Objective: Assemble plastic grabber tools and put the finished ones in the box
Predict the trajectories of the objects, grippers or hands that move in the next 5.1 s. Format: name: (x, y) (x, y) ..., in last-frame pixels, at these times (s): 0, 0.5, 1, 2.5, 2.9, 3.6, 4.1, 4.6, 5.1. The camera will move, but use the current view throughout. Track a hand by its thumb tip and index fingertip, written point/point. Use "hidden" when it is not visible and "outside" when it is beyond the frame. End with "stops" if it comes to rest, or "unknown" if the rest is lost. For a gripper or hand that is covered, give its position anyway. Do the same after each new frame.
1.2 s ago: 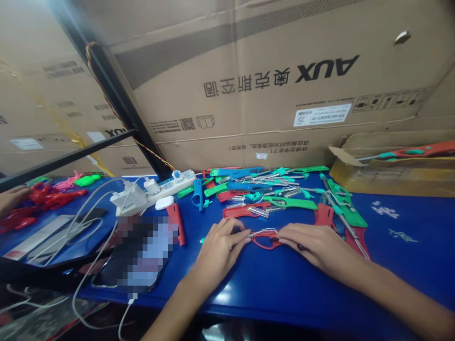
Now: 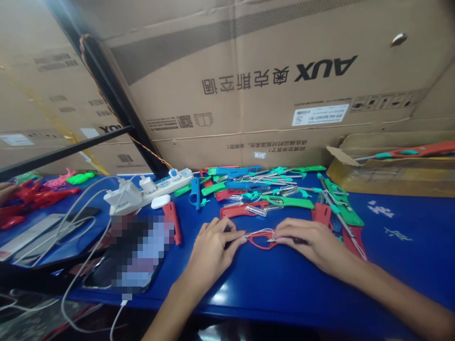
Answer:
metal rod with green tip and wires: (232, 237) (229, 238) (228, 242) (225, 245) stops
right hand: (280, 240)/(274, 243) (287, 248)/(271, 245) (288, 245)/(274, 241) (279, 231)/(277, 237) (281, 231)/(271, 237) (277, 230)/(275, 237) (269, 226)/(271, 231) (264, 233)/(262, 237) (260, 235)/(261, 237)

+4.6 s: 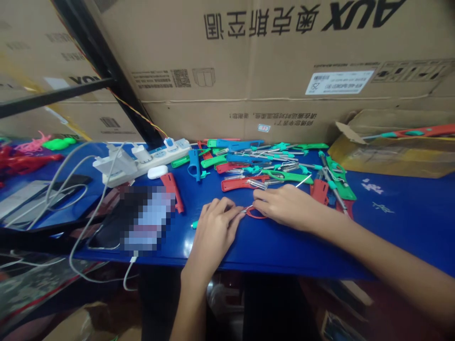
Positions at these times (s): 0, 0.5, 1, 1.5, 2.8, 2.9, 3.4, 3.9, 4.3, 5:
red plastic handle shell: (262, 211) (262, 211) (265, 211) (268, 211) (266, 212) (267, 212) (267, 212) (273, 217) (269, 217) (268, 213)
left hand: (243, 213)/(246, 211) (244, 214)/(246, 211) (243, 212)/(243, 213) (241, 211)/(241, 213) (248, 211)/(253, 207) (248, 211)/(255, 208) (250, 210)/(256, 209) (250, 211)/(258, 207) (252, 212)/(259, 209) (254, 212)/(260, 210)
right hand: (264, 204)/(261, 207) (259, 206)/(260, 208) (255, 199)/(253, 202) (264, 202)/(258, 199) (269, 206)/(266, 207) (268, 206)/(263, 206) (270, 206)/(269, 208) (263, 209)/(257, 210) (266, 210)/(262, 209) (263, 206)/(258, 206)

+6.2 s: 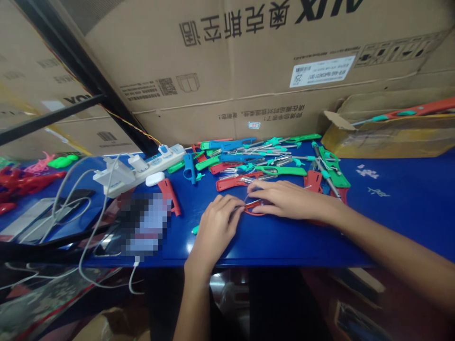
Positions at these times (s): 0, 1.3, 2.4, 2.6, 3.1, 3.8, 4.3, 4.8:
metal rod with green tip and wires: (225, 215) (221, 216) (219, 218) (218, 217) (218, 217) (215, 220) stops
left hand: (243, 208)/(247, 209) (240, 208)/(244, 206) (238, 210)/(241, 211) (238, 210)/(241, 211) (238, 208)/(241, 211) stops
right hand: (253, 211)/(248, 204) (268, 205)/(253, 201) (254, 210)/(251, 204) (254, 209)/(251, 204) (261, 202)/(259, 204) (261, 212)/(250, 204) stops

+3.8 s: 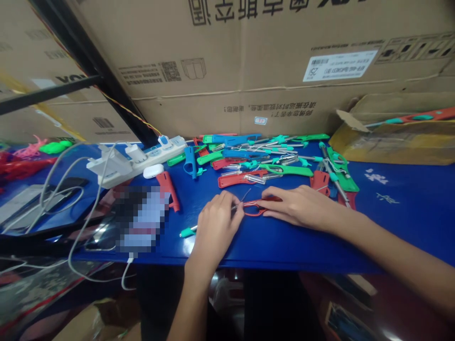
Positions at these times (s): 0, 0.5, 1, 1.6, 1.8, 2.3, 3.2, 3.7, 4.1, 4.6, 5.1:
left hand: (239, 205)/(238, 208) (246, 205)/(239, 209) (243, 202)/(239, 209) (242, 202)/(238, 208) (243, 202)/(237, 206) (246, 199)/(239, 206) (246, 202)/(240, 209) (229, 205)/(228, 206) (232, 219)/(234, 217) (235, 215)/(237, 215) (232, 215)/(235, 214)

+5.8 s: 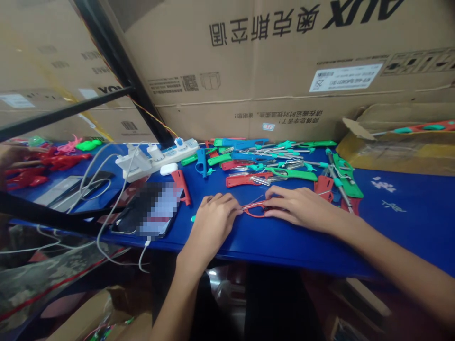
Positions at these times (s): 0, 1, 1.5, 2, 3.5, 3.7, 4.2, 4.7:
small green plastic trigger: (210, 171) (210, 171) (210, 171) (210, 171) (210, 171) (210, 171) (209, 169) (256, 176)
left hand: (240, 208)/(240, 213) (241, 203)/(242, 206) (245, 206)/(246, 207) (235, 208)/(258, 198) (238, 208)/(257, 199) (238, 206)/(244, 195) (209, 170)/(208, 170) (247, 177)/(251, 177)
right hand: (267, 213)/(260, 206) (271, 210)/(261, 202) (269, 209)/(258, 200) (269, 208)/(258, 201) (270, 209)/(261, 200) (279, 194)/(269, 185) (283, 192)/(294, 202) (279, 192)/(270, 174)

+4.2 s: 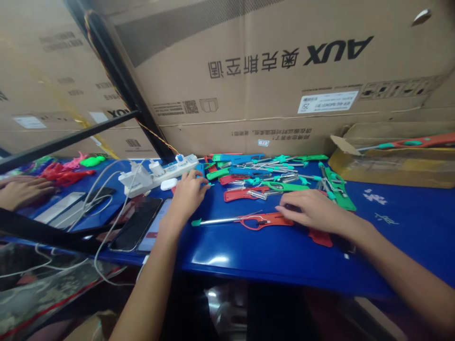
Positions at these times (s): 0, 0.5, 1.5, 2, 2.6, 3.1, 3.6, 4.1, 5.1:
small green plastic trigger: (208, 185) (252, 193) (253, 220) stops
left hand: (208, 186)/(207, 186) (243, 193)/(248, 193) (245, 216)/(248, 217) (250, 220)/(249, 220) (249, 216)/(247, 219) (249, 217)/(247, 218) (250, 217)/(250, 220) (248, 217)/(247, 220) (250, 230)/(246, 213)
right hand: (279, 207)/(290, 217) (274, 208)/(266, 190) (274, 229)/(262, 221) (276, 223)/(264, 223) (273, 221)/(262, 222) (272, 220)/(261, 222) (270, 221)/(268, 221) (268, 221)/(269, 220) (266, 220)/(255, 213)

